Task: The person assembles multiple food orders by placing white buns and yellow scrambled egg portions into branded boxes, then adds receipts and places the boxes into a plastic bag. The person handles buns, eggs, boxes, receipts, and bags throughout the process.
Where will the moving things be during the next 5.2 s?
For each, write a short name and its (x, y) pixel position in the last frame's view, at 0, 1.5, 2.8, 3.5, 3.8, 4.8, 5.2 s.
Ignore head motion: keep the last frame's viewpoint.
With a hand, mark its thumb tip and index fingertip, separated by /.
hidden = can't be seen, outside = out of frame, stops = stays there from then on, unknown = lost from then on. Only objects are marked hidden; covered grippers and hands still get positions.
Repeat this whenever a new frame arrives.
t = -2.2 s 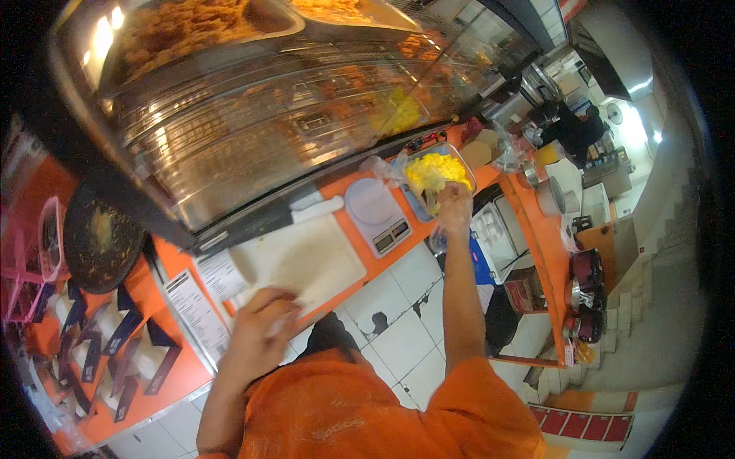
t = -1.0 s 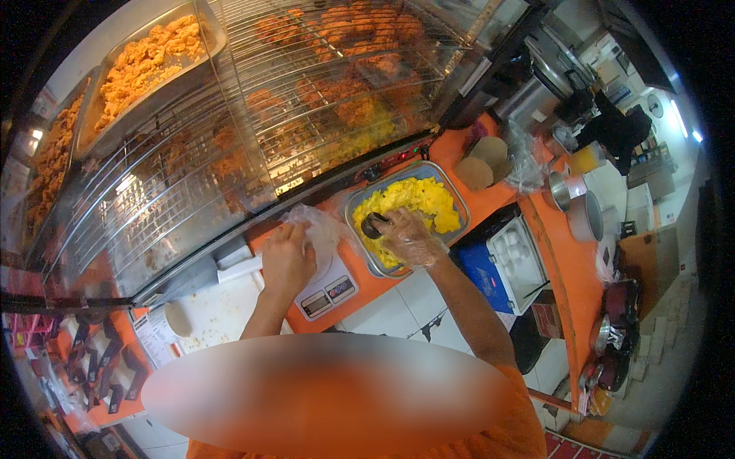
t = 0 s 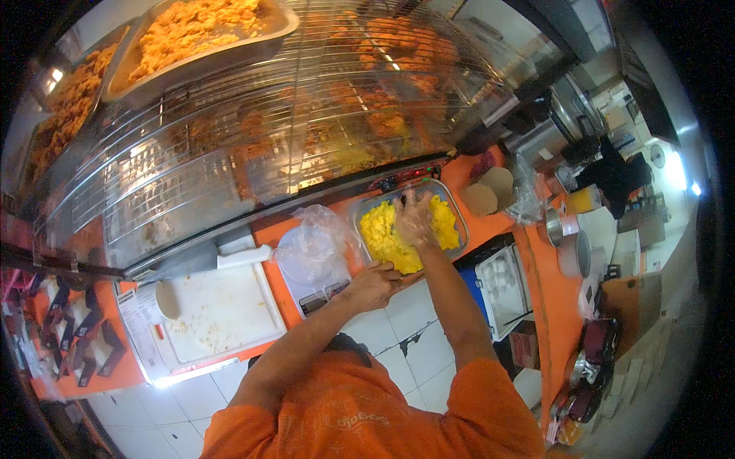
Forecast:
small black portion cup: (404, 203) (408, 218) (419, 223) (407, 219) (328, 251) (103, 344) (100, 343)
dark blue branded food box: (103, 348) (103, 348) (103, 348) (103, 348) (103, 348) (121, 328) (122, 327)
left hand: (388, 294)/(403, 282) (392, 287)/(394, 285) (388, 293)/(394, 288) (388, 285)/(395, 276) (393, 314)/(405, 293) (115, 359)/(113, 344) (114, 359)/(112, 342)
right hand: (396, 206)/(406, 195) (395, 225)/(399, 218) (425, 212)/(414, 219) (395, 226)/(396, 216) (418, 218)/(419, 202) (112, 355)/(99, 335) (114, 353)/(100, 344)

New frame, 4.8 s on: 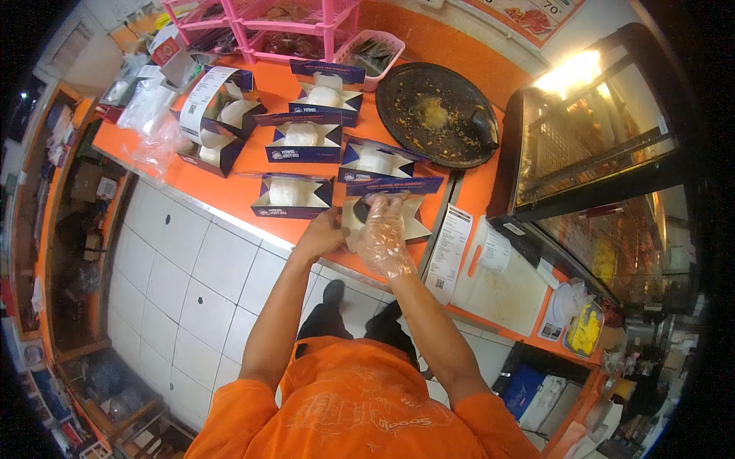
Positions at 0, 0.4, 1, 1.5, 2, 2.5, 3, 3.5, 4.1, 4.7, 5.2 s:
small black portion cup: (364, 210) (364, 208) (486, 286) (529, 302) (555, 312) (572, 319) (574, 320) (575, 320) (569, 317) (575, 330) hidden
left hand: (346, 232)/(346, 214) (351, 232)/(351, 212) (371, 237)/(366, 238) (550, 352)/(553, 350) (550, 350)/(560, 351) (546, 350)/(550, 350) (551, 348)/(554, 347) (548, 346)/(549, 346) (549, 345)/(551, 346) (557, 361)/(561, 357) (453, 268)/(455, 256)
right hand: (362, 229)/(372, 200) (372, 231)/(367, 209) (482, 295)/(495, 278) (564, 339)/(574, 328) (559, 330)/(566, 318) (565, 318)/(568, 312) (562, 315)/(568, 313) (577, 318)/(576, 315) (562, 316)/(566, 310) (578, 330)/(579, 320) (584, 333)/(588, 326)

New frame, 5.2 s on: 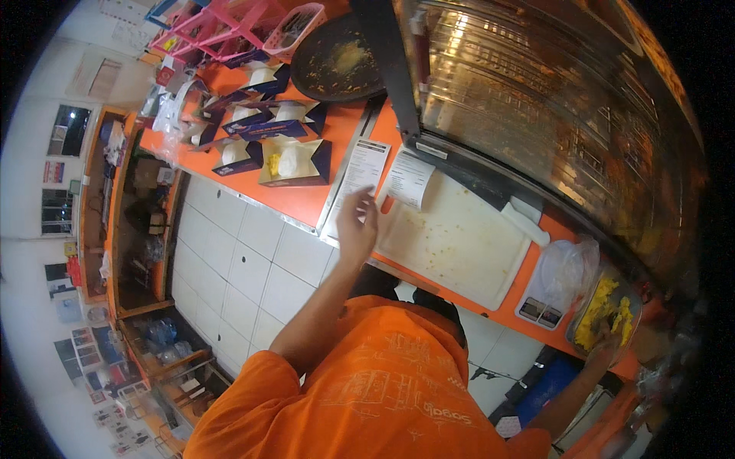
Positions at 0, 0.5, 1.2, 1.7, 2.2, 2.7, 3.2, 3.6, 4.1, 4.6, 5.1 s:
small black portion cup: hidden hidden (271, 197) (237, 150) (228, 150) (253, 143) (252, 142) (310, 225) (437, 258) (535, 283) (590, 297)
dark blue branded food box: (237, 155) (237, 155) (253, 159) (260, 152) (261, 151) (250, 151) (260, 154) (231, 152) stops
left hand: (370, 205)/(373, 192) (237, 188)/(235, 184) (238, 170)/(242, 165) (228, 169)/(238, 156) (228, 169)/(238, 156) (231, 167)/(239, 156) (237, 166)/(244, 153) (227, 175)/(228, 176) (562, 338)/(555, 324) (566, 329)/(572, 308) (562, 329)/(569, 323)
right hand: (614, 330)/(624, 320) (623, 331)/(630, 327) (278, 182)/(278, 178) (225, 152)/(242, 151) (221, 159)/(228, 146) (250, 151)/(257, 138) (254, 151)/(261, 139) (308, 234)/(327, 205) (619, 324)/(627, 319) (574, 313)/(588, 299) (576, 290)/(587, 290)

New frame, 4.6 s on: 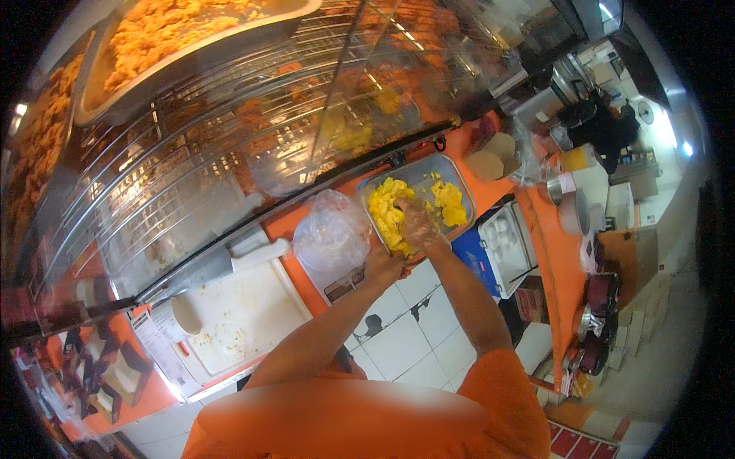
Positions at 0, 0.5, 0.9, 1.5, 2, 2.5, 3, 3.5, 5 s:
small black portion cup: (330, 264) (397, 203) (412, 205) (414, 202) (417, 201) (264, 287) (87, 389) (68, 370) (80, 358)
dark blue branded food box: (79, 369) (79, 369) (79, 369) (79, 369) (79, 369) (79, 369) (79, 369) (97, 345) (89, 335)
left hand: (402, 249)/(390, 229) (401, 251)/(403, 238) (402, 249)/(406, 237) (399, 242)/(395, 218) (399, 248)/(392, 226) (394, 317)/(392, 315) (80, 394)/(79, 390) (94, 361)/(93, 355) (89, 359)/(89, 349)
right hand: (401, 224)/(399, 202) (378, 214)/(390, 199) (402, 212)/(408, 189) (406, 207)/(408, 191) (404, 206)/(408, 188) (413, 204)/(406, 188) (74, 387)/(76, 376) (68, 378)/(65, 366) (88, 355)/(77, 353)

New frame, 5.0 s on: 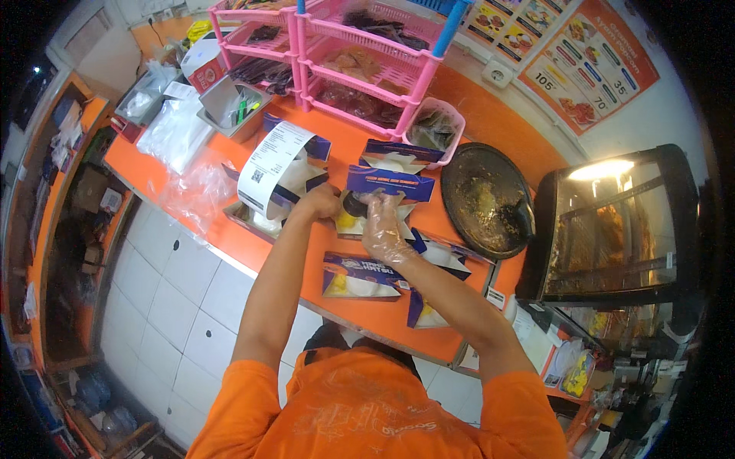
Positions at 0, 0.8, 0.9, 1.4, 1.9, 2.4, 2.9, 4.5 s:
small black portion cup: (356, 204) (573, 378) (577, 389) (569, 358) (565, 368) (564, 369) (573, 368) (566, 364)
left hand: (338, 211)/(344, 204) (526, 385)/(534, 382) (548, 402)/(554, 395) (556, 386)/(550, 367) (551, 379)/(556, 355) (554, 380)/(557, 357) (552, 381)/(554, 361) (514, 334)/(519, 319)
right hand: (373, 221)/(365, 200) (570, 382)/(585, 371) (575, 388)/(586, 379) (560, 363)/(564, 356) (561, 376)/(569, 365) (557, 373)/(559, 368) (572, 369)/(576, 361) (578, 355)/(568, 347)

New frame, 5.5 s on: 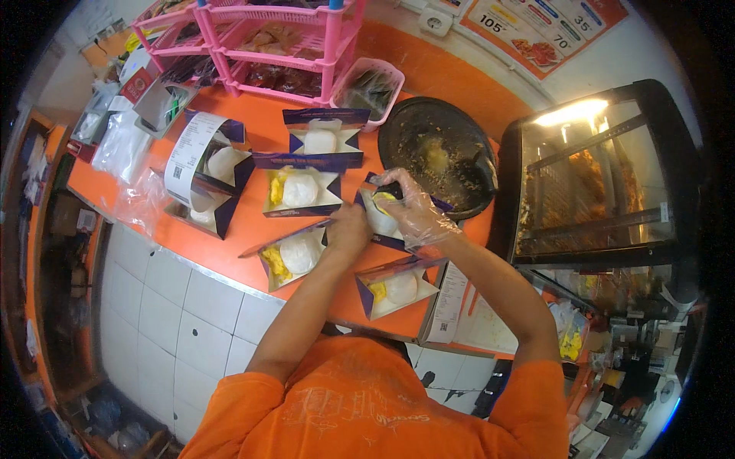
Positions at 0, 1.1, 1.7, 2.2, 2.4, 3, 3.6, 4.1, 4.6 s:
small black portion cup: (386, 197) (372, 206) (465, 244) (578, 343) (576, 329) hidden hidden hidden hidden
dark blue branded food box: (397, 287) (397, 287) (397, 287) (397, 287) (397, 297) (387, 275) (401, 283) stops
left hand: (366, 220)/(353, 215) (357, 215)/(349, 206) (270, 248)/(271, 218) (303, 256)/(328, 223) (361, 288)/(382, 275) (367, 260)/(384, 238) (565, 336)/(571, 320) (556, 318)/(557, 311) (427, 304)/(430, 296)
right hand: (380, 198)/(383, 182) (382, 230)/(377, 212) (481, 267)/(473, 258) (573, 335)/(573, 333) (575, 327)/(574, 323) (588, 340)/(583, 334) (570, 340)/(570, 333) (543, 355)/(549, 353) (511, 312)/(505, 302)

